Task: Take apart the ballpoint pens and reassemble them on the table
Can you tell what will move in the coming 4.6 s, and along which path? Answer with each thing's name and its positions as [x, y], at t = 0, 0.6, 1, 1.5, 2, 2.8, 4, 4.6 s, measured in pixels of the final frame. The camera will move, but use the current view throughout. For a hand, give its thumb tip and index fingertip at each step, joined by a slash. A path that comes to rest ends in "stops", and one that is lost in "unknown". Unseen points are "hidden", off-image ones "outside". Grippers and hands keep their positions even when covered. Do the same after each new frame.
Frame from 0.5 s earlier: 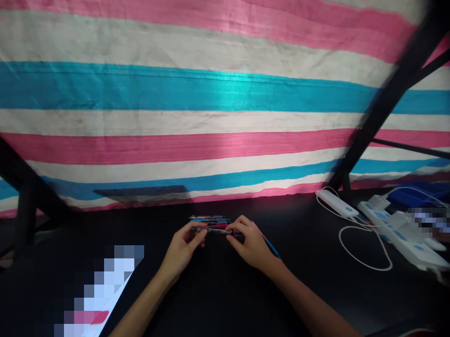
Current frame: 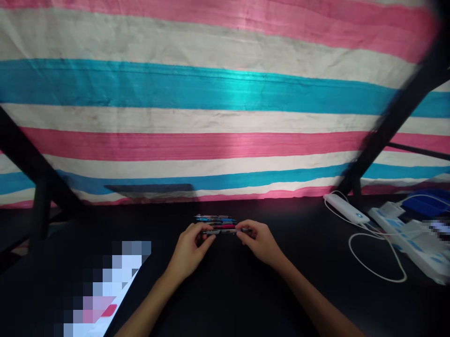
grey ballpoint pen: [224, 231] [227, 241] [224, 241] [225, 238] [224, 252] [219, 253] [226, 264] [222, 247]
left hand: [214, 235]/[214, 231] [218, 243]/[213, 242] [214, 242]/[212, 243] [213, 238]/[208, 239] [218, 242]/[212, 251] [213, 240]/[206, 250] [225, 241]/[219, 255] [216, 246]/[216, 249]
right hand: [239, 233]/[235, 230] [236, 244]/[234, 253] [235, 242]/[233, 250] [235, 241]/[238, 251] [228, 251]/[245, 266] [223, 256]/[236, 273] [226, 273]/[230, 281] [229, 247]/[228, 245]

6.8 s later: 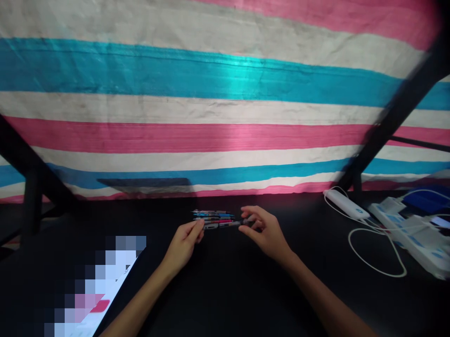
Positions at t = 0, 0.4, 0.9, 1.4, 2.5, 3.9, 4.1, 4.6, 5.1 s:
left hand: [205, 220]/[198, 240] [204, 220]/[203, 234] [207, 223]/[203, 235] [209, 225]/[211, 221] [210, 225]/[212, 225] [198, 217]/[200, 214] [199, 218]/[201, 215] [198, 218]/[200, 215] [210, 227]/[212, 222]
right hand: [243, 226]/[241, 212] [245, 222]/[243, 217] [245, 218]/[242, 217] [240, 223]/[239, 227] [241, 229]/[243, 221] [251, 219]/[256, 204] [252, 219]/[256, 203] [251, 220]/[255, 203] [240, 229]/[244, 218]

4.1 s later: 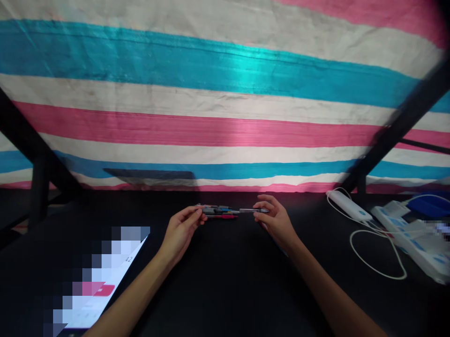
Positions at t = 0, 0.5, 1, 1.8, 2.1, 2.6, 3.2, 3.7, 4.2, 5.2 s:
grey ballpoint pen: [228, 212] [228, 211] [231, 219] [233, 218] [232, 221] [231, 222] [231, 221] [230, 221] [231, 220] [236, 223]
left hand: [203, 211]/[205, 208] [202, 210]/[204, 208] [213, 221]/[215, 215] [215, 222]/[216, 215] [215, 222]/[216, 216] [215, 221]/[217, 216] [214, 222]/[216, 216] [212, 220]/[213, 218] [214, 219]/[217, 224] [221, 228]/[224, 230]
right hand: [255, 214]/[259, 199] [255, 216]/[259, 199] [243, 224]/[247, 213] [246, 218]/[245, 216] [247, 218]/[244, 215] [244, 221]/[244, 229] [242, 227]/[242, 221] [243, 223]/[245, 229] [245, 220]/[243, 217] [248, 214]/[254, 227]

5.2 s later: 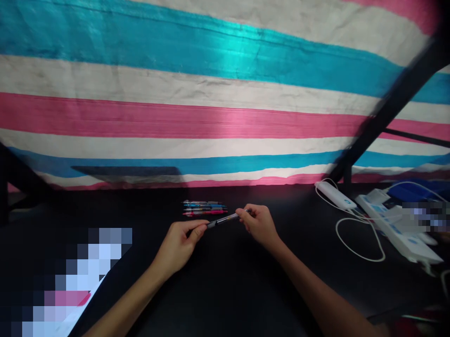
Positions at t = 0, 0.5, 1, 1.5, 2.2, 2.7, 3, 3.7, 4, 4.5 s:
grey ballpoint pen: [224, 219] [223, 219] [228, 220] [243, 222] [254, 229] [256, 228] [256, 227] [261, 223] [270, 211] [262, 218]
pink ballpoint pen: [205, 213] [205, 213] [205, 213] [205, 213] [205, 213] [205, 213] [205, 213] [207, 212] [207, 219] [207, 223]
left hand: [208, 225]/[212, 227] [208, 226]/[214, 223] [217, 232]/[218, 238] [219, 237]/[221, 234] [215, 231]/[215, 236] [216, 233]/[215, 238] [213, 232]/[215, 230] [202, 226]/[206, 215] [200, 226]/[206, 220] [201, 226]/[205, 226]
right hand: [236, 209]/[243, 222] [237, 206]/[241, 223] [241, 204]/[236, 211] [259, 190]/[248, 210] [262, 195]/[266, 214] [270, 191]/[268, 214] [269, 191]/[266, 215] [269, 188]/[267, 207] [266, 199]/[263, 190] [262, 215]/[258, 203]

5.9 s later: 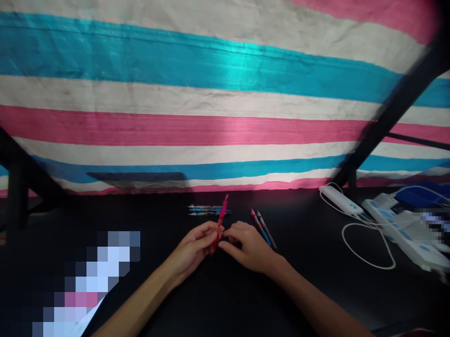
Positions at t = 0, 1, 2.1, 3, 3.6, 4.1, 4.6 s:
pink ballpoint pen: [220, 223] [222, 220] [225, 226] [213, 247] [224, 221] stops
left hand: [218, 233]/[223, 230] [209, 225]/[206, 219] [208, 226]/[209, 223] [199, 232]/[199, 244] [208, 228]/[210, 222] [204, 228]/[209, 228] [205, 225]/[199, 242]
right hand: [221, 246]/[223, 245] [238, 224]/[234, 219] [234, 231]/[237, 234] [218, 251]/[218, 260] [233, 226]/[231, 223] [236, 227]/[233, 231] [236, 228]/[233, 222]

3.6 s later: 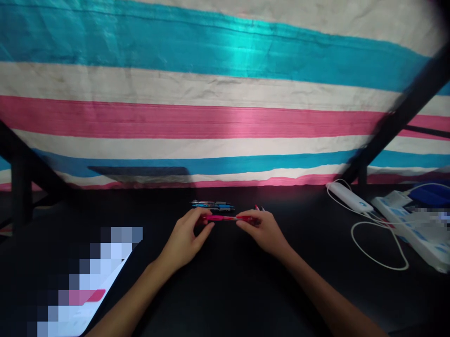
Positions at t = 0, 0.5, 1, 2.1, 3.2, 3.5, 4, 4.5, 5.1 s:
pink ballpoint pen: [228, 218] [228, 224] [229, 221] [228, 217] [226, 221] [226, 220] [228, 215] [221, 207] [221, 207]
left hand: [212, 225]/[213, 218] [208, 225]/[213, 225] [209, 222]/[203, 239] [207, 216]/[207, 228] [208, 217]/[207, 228] [206, 217]/[206, 227] [206, 216]/[206, 226] [195, 206]/[197, 216] [196, 207]/[198, 217]
right hand: [238, 223]/[236, 220] [240, 224]/[237, 228] [241, 226]/[238, 219] [243, 217]/[243, 222] [241, 218]/[240, 218] [242, 215]/[240, 220] [242, 221]/[244, 214] [258, 203]/[256, 203] [257, 207]/[259, 197]

